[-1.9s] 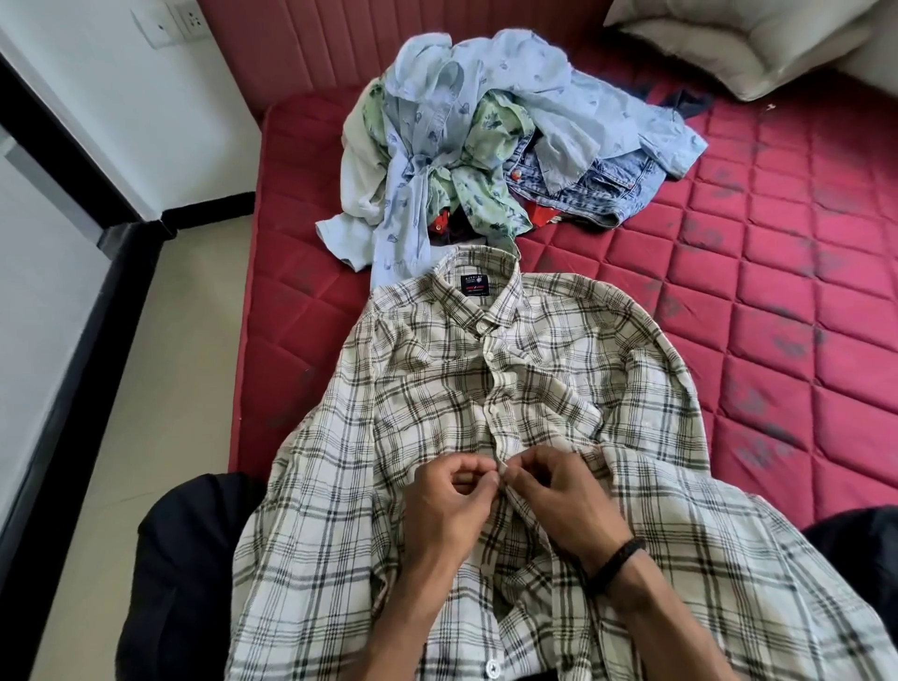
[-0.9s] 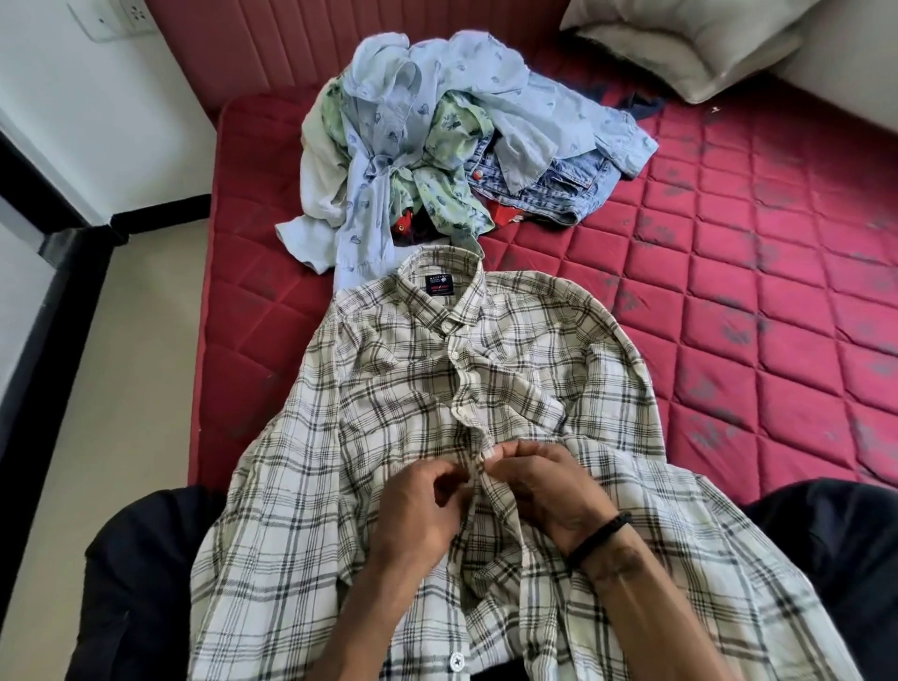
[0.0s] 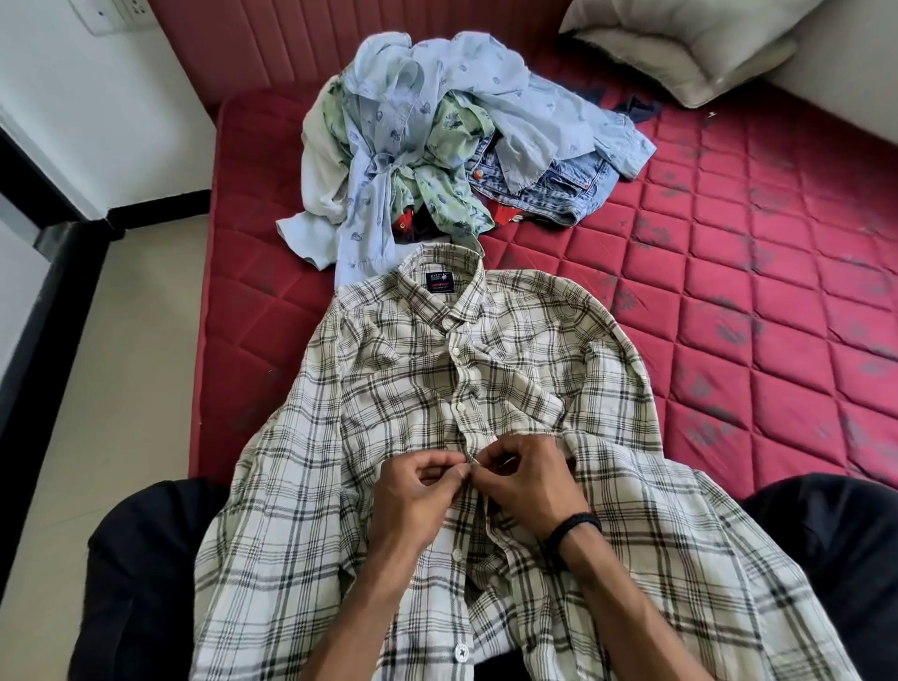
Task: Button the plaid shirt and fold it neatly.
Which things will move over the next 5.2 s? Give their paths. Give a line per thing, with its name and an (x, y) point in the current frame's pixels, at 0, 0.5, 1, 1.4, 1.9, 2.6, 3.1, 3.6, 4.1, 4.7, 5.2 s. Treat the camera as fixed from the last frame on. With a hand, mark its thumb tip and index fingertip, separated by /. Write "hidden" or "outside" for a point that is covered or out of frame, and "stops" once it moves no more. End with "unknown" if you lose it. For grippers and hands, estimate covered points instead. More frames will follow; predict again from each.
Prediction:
cream plaid shirt: (470, 463) (467, 460) (467, 463) (466, 463) (464, 450) (463, 452) (467, 446) (463, 446) (464, 443) (457, 439) (465, 439)
left hand: (463, 466)/(460, 456) (464, 477)/(458, 463) (463, 464)/(459, 461) (454, 458)/(443, 442) (445, 380)/(436, 354) (436, 455)/(437, 429) (457, 456)/(455, 446) (460, 457)/(459, 443) (462, 458)/(458, 445) (458, 444)/(443, 437) (467, 446)/(453, 432)
right hand: (472, 467)/(482, 471) (476, 462)/(475, 477) (464, 477)/(473, 477) (461, 463)/(469, 469) (452, 383)/(459, 380) (494, 459)/(486, 455) (475, 446)/(482, 449) (469, 455)/(474, 460) (471, 453)/(472, 465) (463, 457)/(468, 468) (482, 454)/(480, 451)

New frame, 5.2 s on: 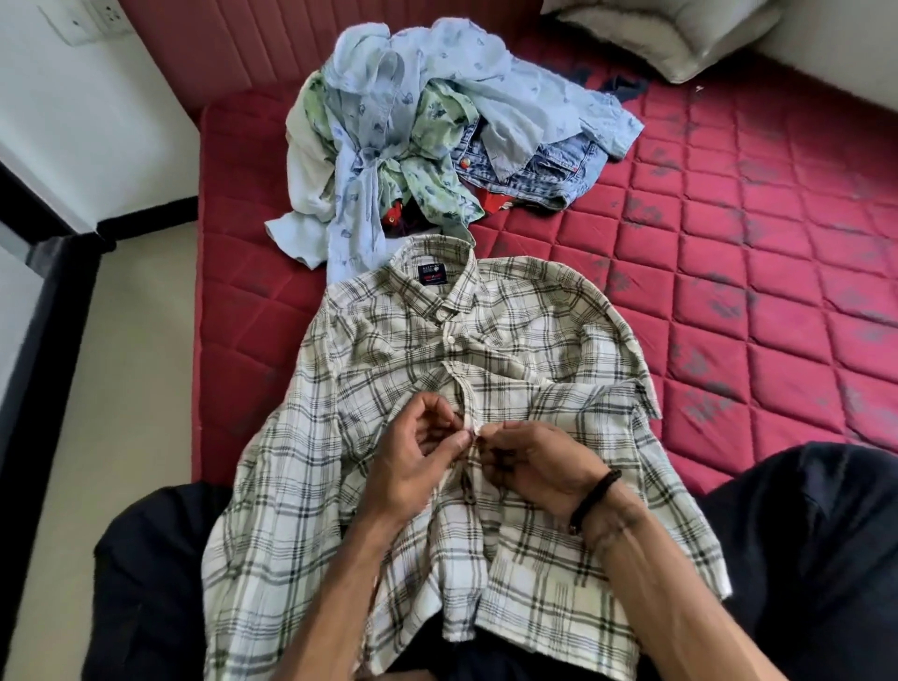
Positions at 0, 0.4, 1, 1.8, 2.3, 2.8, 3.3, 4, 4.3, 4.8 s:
left hand: (465, 435)/(451, 422) (456, 429)/(451, 423) (475, 504)/(477, 495) (480, 471)/(460, 467) (458, 454)/(468, 455) (449, 520)/(448, 501) (461, 508)/(459, 490) (464, 481)/(468, 466) (470, 483)/(471, 466) (460, 482)/(462, 464)
right hand: (481, 442)/(479, 439) (467, 490)/(484, 471) (468, 506)/(497, 483) (482, 466)/(492, 461) (479, 488)/(503, 483) (517, 442)/(509, 454) (457, 536)/(473, 508) (481, 462)/(475, 478) (472, 465)/(471, 479) (470, 476)/(473, 481)

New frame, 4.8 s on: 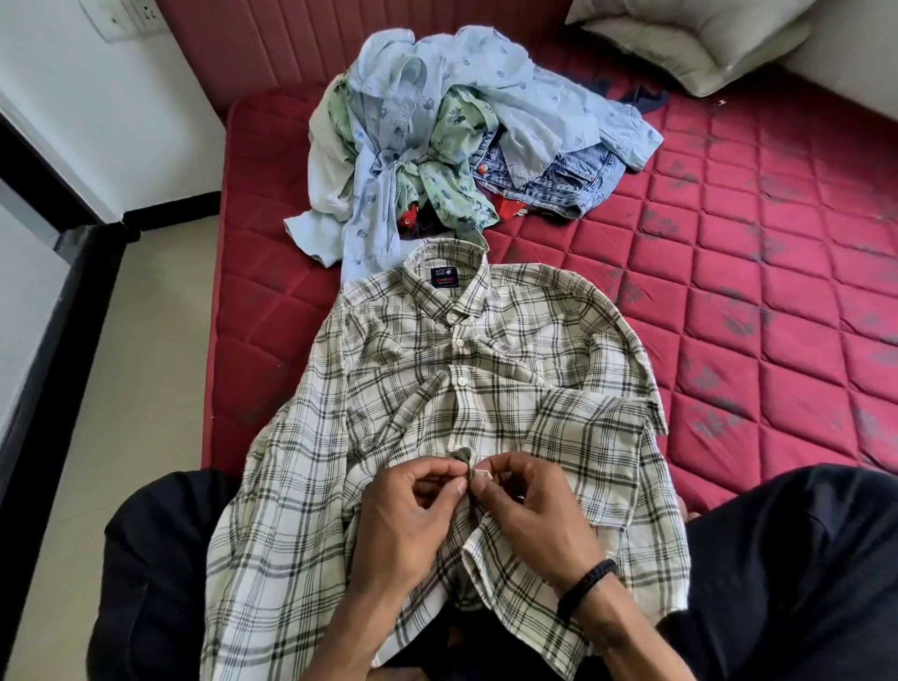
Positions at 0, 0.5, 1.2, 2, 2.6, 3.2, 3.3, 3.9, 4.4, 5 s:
cream plaid shirt: (463, 433) (463, 430) (462, 435) (463, 405) (457, 359) outside outside hidden outside outside
left hand: (462, 483)/(465, 465) (461, 492)/(463, 441) (471, 496)/(472, 477) (433, 352)/(434, 341) (362, 246)/(332, 250) unknown
right hand: (473, 477)/(475, 482) (469, 486)/(470, 477) (475, 484)/(469, 482) (507, 387)/(507, 392) (559, 211)/(555, 217) unknown

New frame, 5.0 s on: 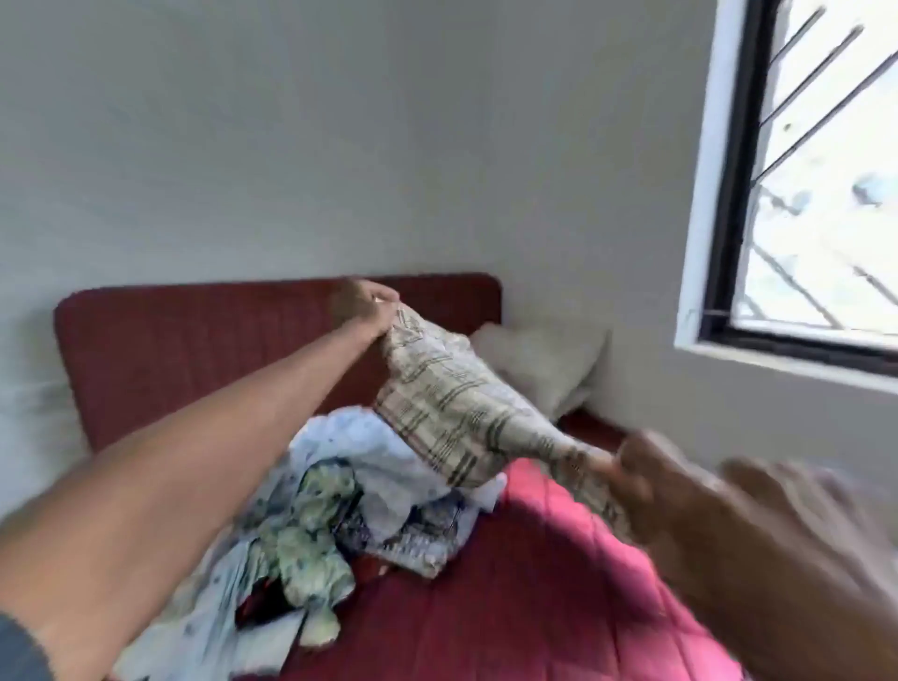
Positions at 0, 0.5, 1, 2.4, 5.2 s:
cream plaid shirt: (463, 407) outside outside outside hidden
left hand: (393, 308)/(394, 306) (247, 586)/(268, 578) (85, 678)/(137, 649) outside unknown
right hand: (593, 472)/(638, 476) outside outside outside unknown

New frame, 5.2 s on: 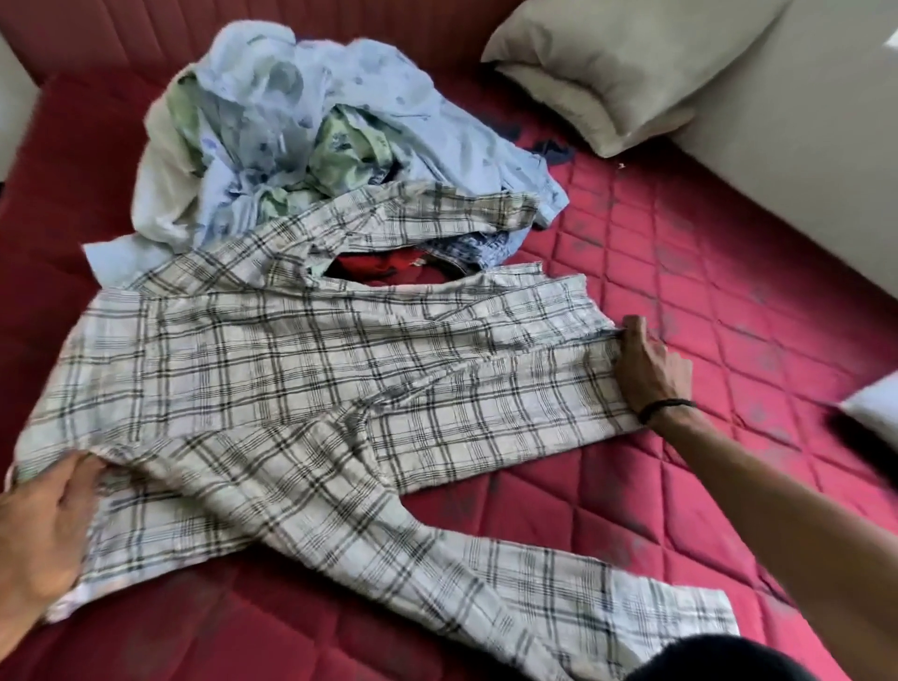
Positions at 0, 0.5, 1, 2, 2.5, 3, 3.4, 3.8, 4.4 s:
cream plaid shirt: hidden hidden (372, 386) (340, 438) (356, 408) (301, 453) (354, 404) (346, 395) (340, 394)

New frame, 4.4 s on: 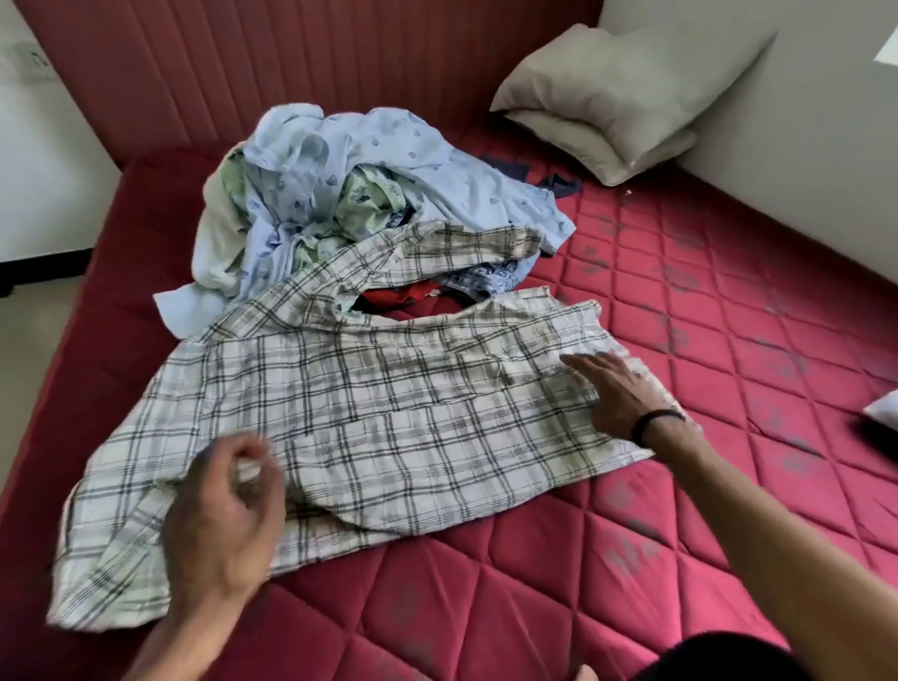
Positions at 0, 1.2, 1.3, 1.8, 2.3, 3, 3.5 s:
cream plaid shirt: (365, 414) (377, 418) (378, 416) (386, 428) (371, 419) (378, 458) (348, 468)
left hand: (276, 460)/(263, 447) (399, 499)/(396, 434) (395, 501)/(394, 436) (228, 337)/(200, 334) (196, 312)/(182, 305) (160, 588)/(158, 560) (175, 568)/(159, 562)
right hand: (600, 411)/(569, 362) (621, 385)/(628, 384) (609, 390)/(616, 388) (528, 310)/(515, 285) (552, 254)/(544, 252) (646, 469)/(633, 463) (458, 307)/(466, 315)

